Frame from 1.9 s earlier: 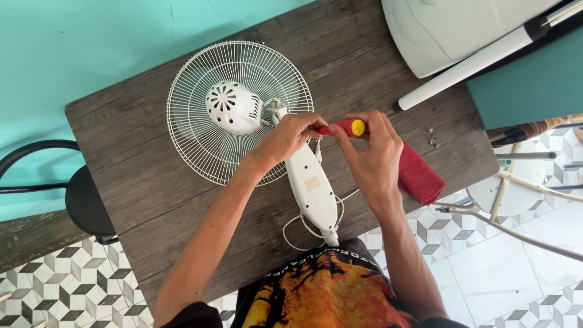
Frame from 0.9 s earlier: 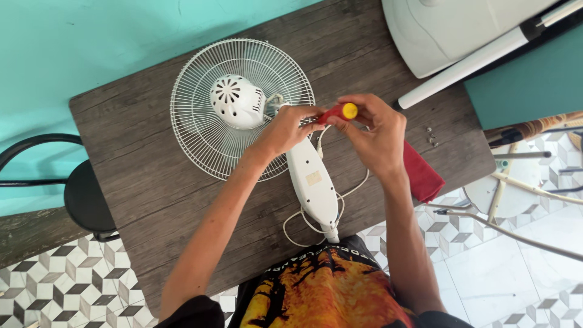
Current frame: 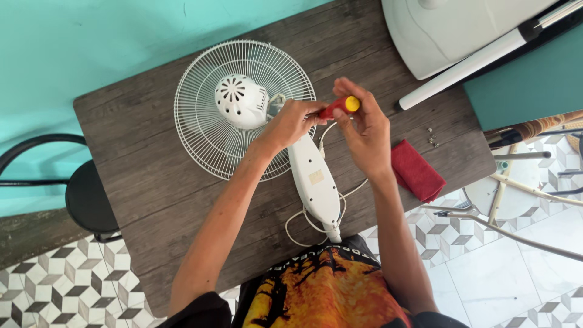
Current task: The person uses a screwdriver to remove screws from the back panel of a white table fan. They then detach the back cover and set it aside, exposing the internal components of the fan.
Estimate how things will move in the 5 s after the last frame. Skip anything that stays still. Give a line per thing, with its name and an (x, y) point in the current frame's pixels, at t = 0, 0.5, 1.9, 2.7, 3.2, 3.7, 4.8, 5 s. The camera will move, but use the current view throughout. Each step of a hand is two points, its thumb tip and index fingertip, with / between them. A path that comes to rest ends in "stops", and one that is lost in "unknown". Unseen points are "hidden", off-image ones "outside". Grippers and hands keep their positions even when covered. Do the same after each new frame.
left hand: (326, 122)/(332, 112) (328, 123)/(331, 109) (338, 122)/(326, 109) (325, 117)/(327, 103) (332, 119)/(333, 105) (331, 120)/(333, 105) (331, 116)/(332, 100) (334, 117)/(325, 105)
right hand: (334, 110)/(342, 80) (334, 109)/(358, 64) (331, 111)/(336, 83) (336, 107)/(345, 71) (334, 110)/(356, 64) (335, 107)/(354, 60) (346, 105)/(357, 68) (328, 102)/(338, 72)

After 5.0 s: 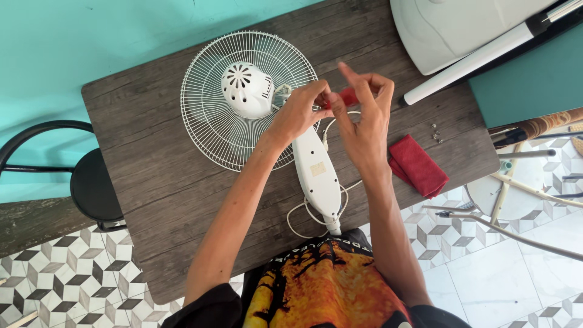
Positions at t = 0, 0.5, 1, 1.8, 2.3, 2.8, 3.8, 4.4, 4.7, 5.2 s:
red and yellow screwdriver: (339, 98) (339, 103) (335, 101) (340, 103) (329, 100) (343, 97) (279, 133) (350, 130) (368, 135) (353, 141)
left hand: (337, 114)/(329, 101) (335, 118)/(324, 105) (332, 120)/(323, 110) (331, 118)/(331, 105) (328, 116)/(314, 106) (326, 109)/(321, 107) (282, 148)/(279, 143) (328, 151)/(329, 133) (304, 149)/(298, 126) (302, 157)/(289, 140)
right hand: (333, 96)/(343, 66) (333, 101)/(347, 64) (330, 103)/(344, 69) (335, 97)/(352, 72) (323, 104)/(337, 81) (331, 98)/(356, 69) (302, 182)/(330, 152) (347, 126)/(357, 112) (367, 125)/(376, 121) (347, 137)/(357, 129)

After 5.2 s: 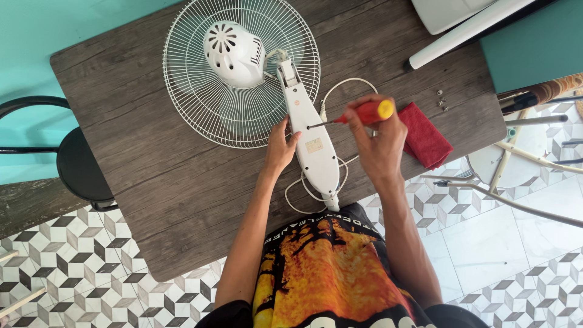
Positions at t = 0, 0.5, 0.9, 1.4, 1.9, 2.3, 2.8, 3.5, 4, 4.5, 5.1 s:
red and yellow screwdriver: (355, 116) (347, 128) (341, 118) (328, 116) (338, 118) (323, 125) (327, 120) (332, 116) (337, 125) (334, 123) (329, 121)
left hand: (302, 132)/(288, 114) (300, 132)/(288, 120) (322, 127)/(328, 120) (320, 127)/(318, 118) (315, 127)/(321, 119) (310, 127)/(315, 120) (320, 132)/(327, 116) (322, 128)/(323, 115) (311, 128)/(319, 107) (312, 131)/(324, 115) (322, 129)/(324, 117)
right hand: (348, 112)/(360, 103) (337, 124)/(352, 119) (332, 121)/(347, 104) (322, 122)/(333, 106) (334, 110)/(355, 107) (317, 132)/(332, 111) (322, 126)/(333, 95) (325, 125)/(338, 84) (332, 128)/(355, 119) (330, 133)/(357, 118) (325, 125)/(351, 108)

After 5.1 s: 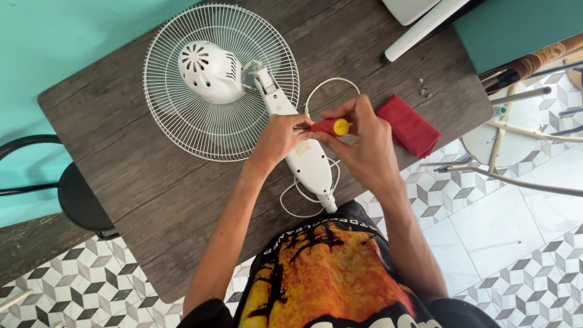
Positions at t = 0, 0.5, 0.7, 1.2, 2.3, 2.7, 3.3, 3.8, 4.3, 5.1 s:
red and yellow screwdriver: (321, 128) (329, 120) (328, 119) (324, 125) (320, 115) (320, 115) (323, 119) (324, 122) (325, 119) (358, 126)
left hand: (316, 135)/(316, 122) (323, 132)/(324, 117) (304, 130)/(309, 105) (309, 131)/(313, 123) (311, 126)/(309, 118) (315, 129)/(310, 118) (317, 133)/(309, 122) (312, 131)/(310, 122) (315, 129)/(314, 122) (289, 133)/(272, 110)
right hand: (317, 135)/(340, 115) (319, 125)/(332, 93) (326, 124)/(338, 107) (323, 135)/(331, 109) (326, 128)/(340, 83) (320, 125)/(330, 79) (319, 125)/(346, 91) (318, 131)/(339, 92) (321, 134)/(344, 89) (360, 128)/(386, 99)

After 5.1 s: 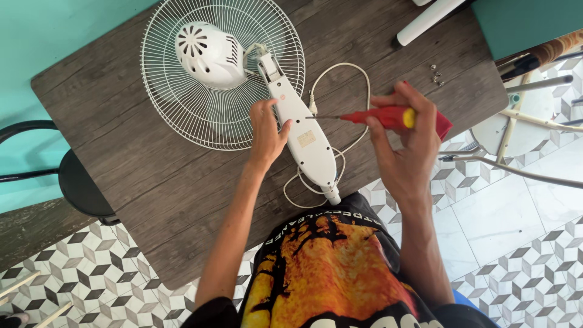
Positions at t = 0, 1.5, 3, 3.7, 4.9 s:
red and yellow screwdriver: (367, 118) (390, 103) (465, 143) (401, 141) (451, 80)
white plastic fan back cover: (303, 133) (307, 134) (322, 121) (332, 109) (421, 80)
left hand: (293, 123)/(276, 99) (292, 116)/(311, 109) (291, 119)/(313, 91) (309, 136)/(297, 95) (376, 119)/(377, 80)
right hand: (369, 119)/(398, 88) (400, 148)/(425, 136) (482, 143)/(515, 132) (427, 138)/(431, 141) (435, 116)/(437, 86)

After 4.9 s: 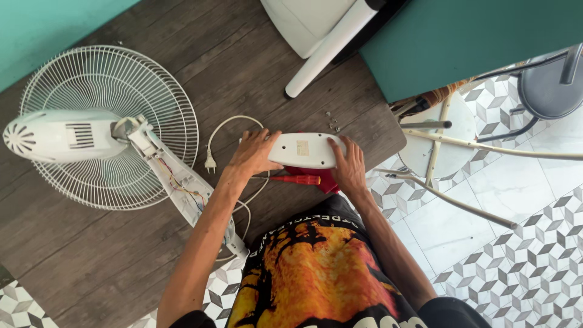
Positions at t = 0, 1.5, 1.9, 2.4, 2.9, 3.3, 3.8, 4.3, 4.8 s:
white plastic fan back cover: (295, 149) (313, 131) (310, 131) (311, 131) (349, 106) (379, 125) (363, 128) (384, 141) (383, 146)
small metal screw: hidden hidden hidden hidden (263, 107) (265, 114) (317, 129) hidden hidden
left hand: (281, 172)/(279, 131) (272, 111)/(272, 99) (272, 113)/(273, 103) (273, 111)/(274, 101) (260, 115)/(257, 103) (265, 118)/(263, 109) (317, 133)/(317, 124) (344, 135)/(342, 125) (345, 126)/(341, 125)
right hand: (338, 165)/(332, 139) (343, 132)/(352, 135) (342, 130)/(353, 133) (337, 126)/(353, 132) (364, 117)/(356, 130) (361, 154)/(357, 157) (363, 140)/(354, 143) (363, 160)/(355, 158) (364, 163)/(358, 164)

